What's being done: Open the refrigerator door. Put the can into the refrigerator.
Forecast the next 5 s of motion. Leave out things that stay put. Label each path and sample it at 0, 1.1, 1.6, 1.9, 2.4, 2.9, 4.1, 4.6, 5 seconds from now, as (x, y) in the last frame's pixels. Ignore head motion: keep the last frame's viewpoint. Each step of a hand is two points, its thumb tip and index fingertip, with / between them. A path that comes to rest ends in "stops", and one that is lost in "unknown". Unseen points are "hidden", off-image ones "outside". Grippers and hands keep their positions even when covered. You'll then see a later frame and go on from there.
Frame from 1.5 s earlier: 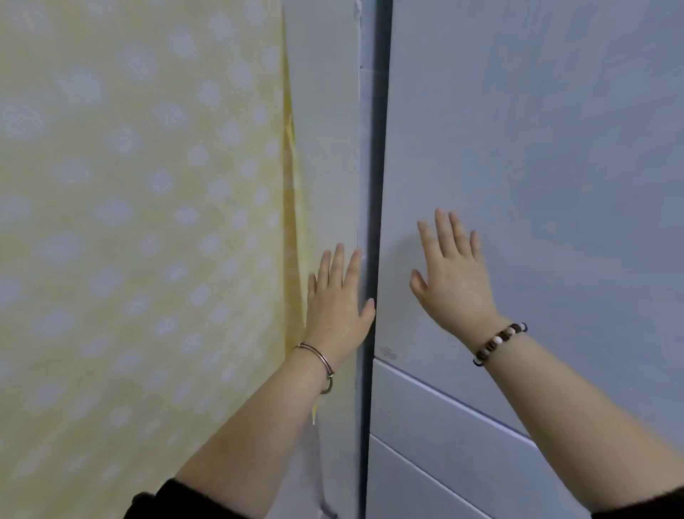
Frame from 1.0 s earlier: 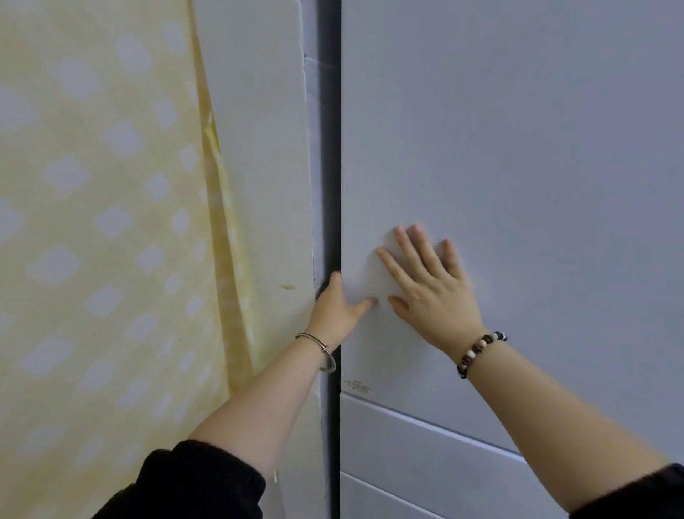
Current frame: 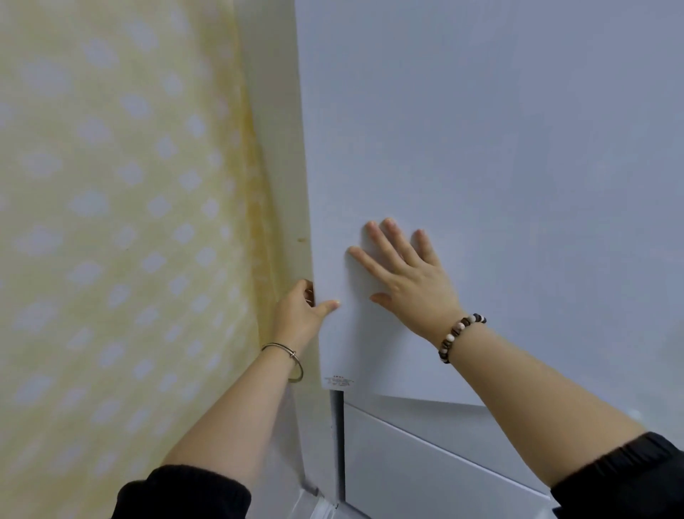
white refrigerator door: (502, 198) (622, 348) outside hidden hidden outside hidden hidden hidden
left hand: (339, 303)/(322, 296) (369, 493)/(367, 396) outside outside unknown
right hand: (378, 294)/(361, 240) outside unknown

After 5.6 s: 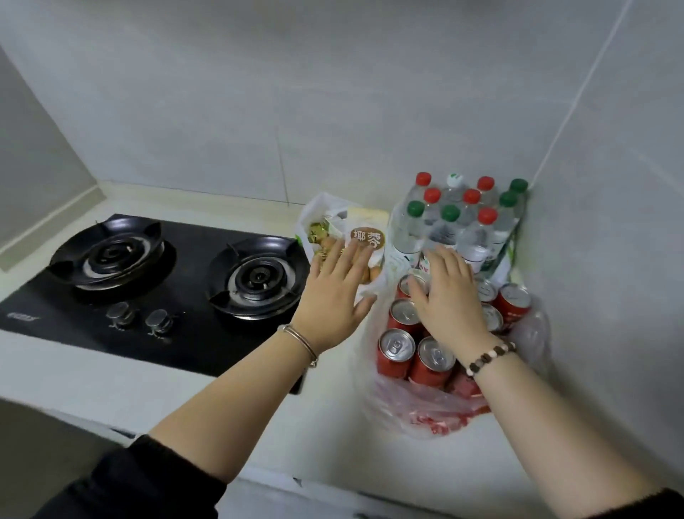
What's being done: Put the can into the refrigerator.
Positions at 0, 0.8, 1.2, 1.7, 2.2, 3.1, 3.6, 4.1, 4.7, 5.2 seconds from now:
red cola can: (394, 354) (399, 354) (398, 357) (398, 344) (273, 346) outside hidden hidden hidden hidden
red cola can: (432, 363) (433, 362) (432, 364) (442, 350) (329, 341) outside hidden hidden hidden hidden
left hand: (375, 292)/(367, 248) (407, 378)/(391, 335) (411, 379)/(395, 338) (409, 360)/(397, 322) (299, 339)/(278, 287) outside unknown
right hand: (410, 277)/(426, 256) (415, 374)/(447, 359) (415, 374)/(444, 358) (421, 348)/(451, 320) (306, 335)/(334, 292) outside unknown

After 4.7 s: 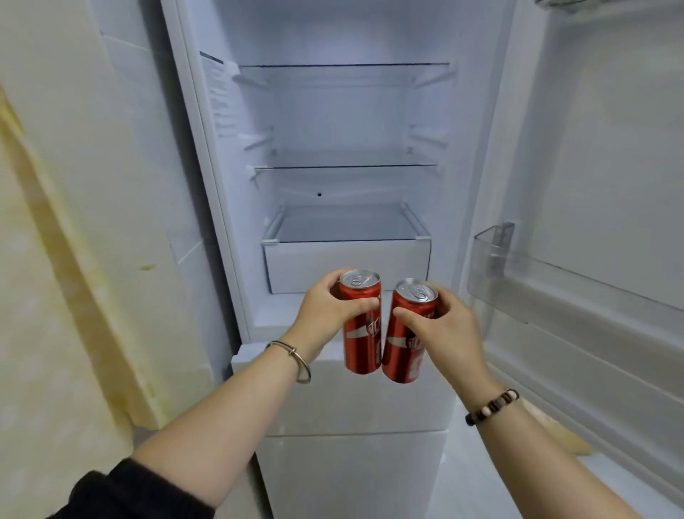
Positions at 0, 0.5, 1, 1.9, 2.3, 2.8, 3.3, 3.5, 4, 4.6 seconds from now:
red cola can: (361, 322) (311, 226) (300, 199) (297, 193) (293, 184) (294, 185) (291, 183) stops
red cola can: (408, 331) (344, 231) (335, 197) (329, 193) (317, 187) (312, 186) (308, 182) stops
left hand: (376, 302)/(362, 271) (322, 214)/(311, 197) (316, 186)/(305, 177) (310, 202)/(297, 194) (306, 195)/(296, 190) (302, 196)/(295, 195) (297, 198)/(287, 194) (297, 198)/(289, 194) (316, 201)/(304, 189) (351, 251)/(350, 228)
right hand: (394, 311)/(410, 285) (338, 222)/(350, 206) (331, 188)/(343, 177) (323, 201)/(338, 191) (314, 195)/(319, 186) (311, 196)/(317, 192) (307, 196)/(315, 199) (309, 197)/(322, 196) (334, 195)/(343, 190) (372, 245)/(387, 232)

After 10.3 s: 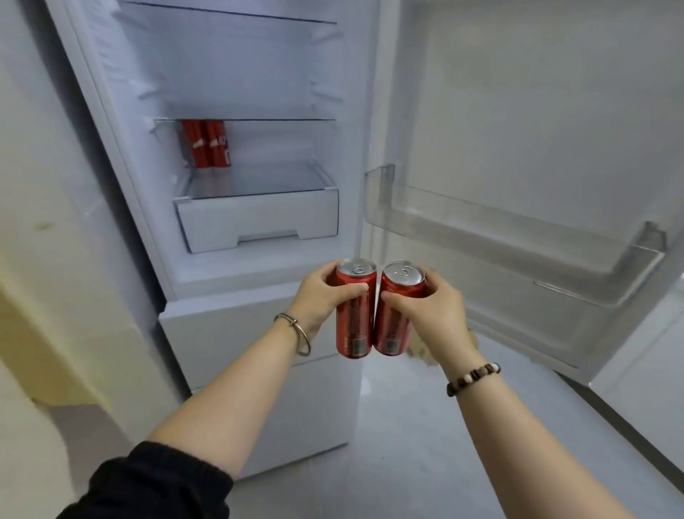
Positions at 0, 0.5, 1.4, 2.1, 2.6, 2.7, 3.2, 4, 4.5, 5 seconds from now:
red cola can: (355, 308) (272, 205) (216, 152) (210, 154) (195, 142) (194, 140) (194, 142) (191, 139) stops
red cola can: (398, 308) (295, 196) (239, 145) (231, 148) (221, 145) (219, 144) (215, 142) (212, 140) (209, 138) (207, 137)
left hand: (366, 291)/(362, 266) (280, 190)/(276, 177) (222, 137)/(215, 127) (223, 162)/(208, 153) (207, 154)/(195, 148) (205, 152)/(193, 146) (203, 159)/(190, 152) (200, 159)/(190, 152) (199, 159)/(181, 152) (198, 167)/(199, 160)
right hand: (381, 295)/(398, 269) (290, 196)/(301, 180) (234, 138)/(241, 131) (233, 163)/(238, 154) (223, 159)/(232, 153) (222, 159)/(230, 153) (218, 158)/(228, 155) (214, 159)/(224, 154) (208, 155)/(217, 157) (220, 158)/(221, 158)

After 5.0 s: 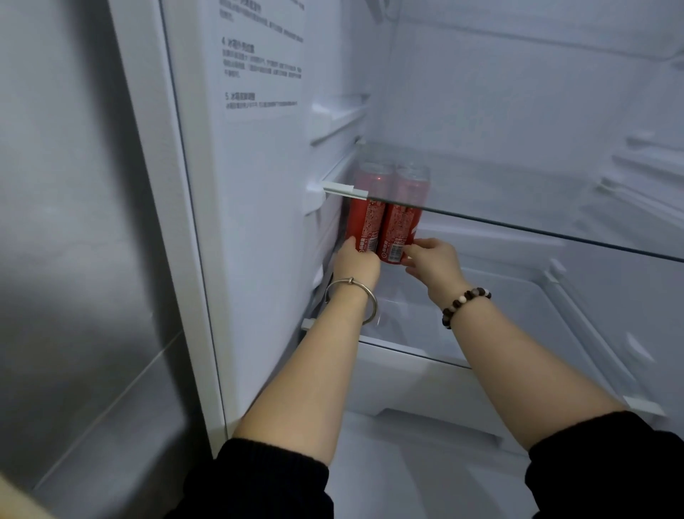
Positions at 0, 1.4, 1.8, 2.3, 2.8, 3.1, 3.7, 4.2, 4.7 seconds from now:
red cola can: (369, 209) (387, 261) (387, 261) hidden hidden hidden hidden hidden hidden
red cola can: (403, 216) (424, 253) (424, 253) hidden hidden hidden hidden hidden hidden
left hand: (364, 256)/(370, 241) (521, 518)/(512, 433) outside unknown
right hand: (403, 245)/(404, 244) outside/(618, 488) outside unknown

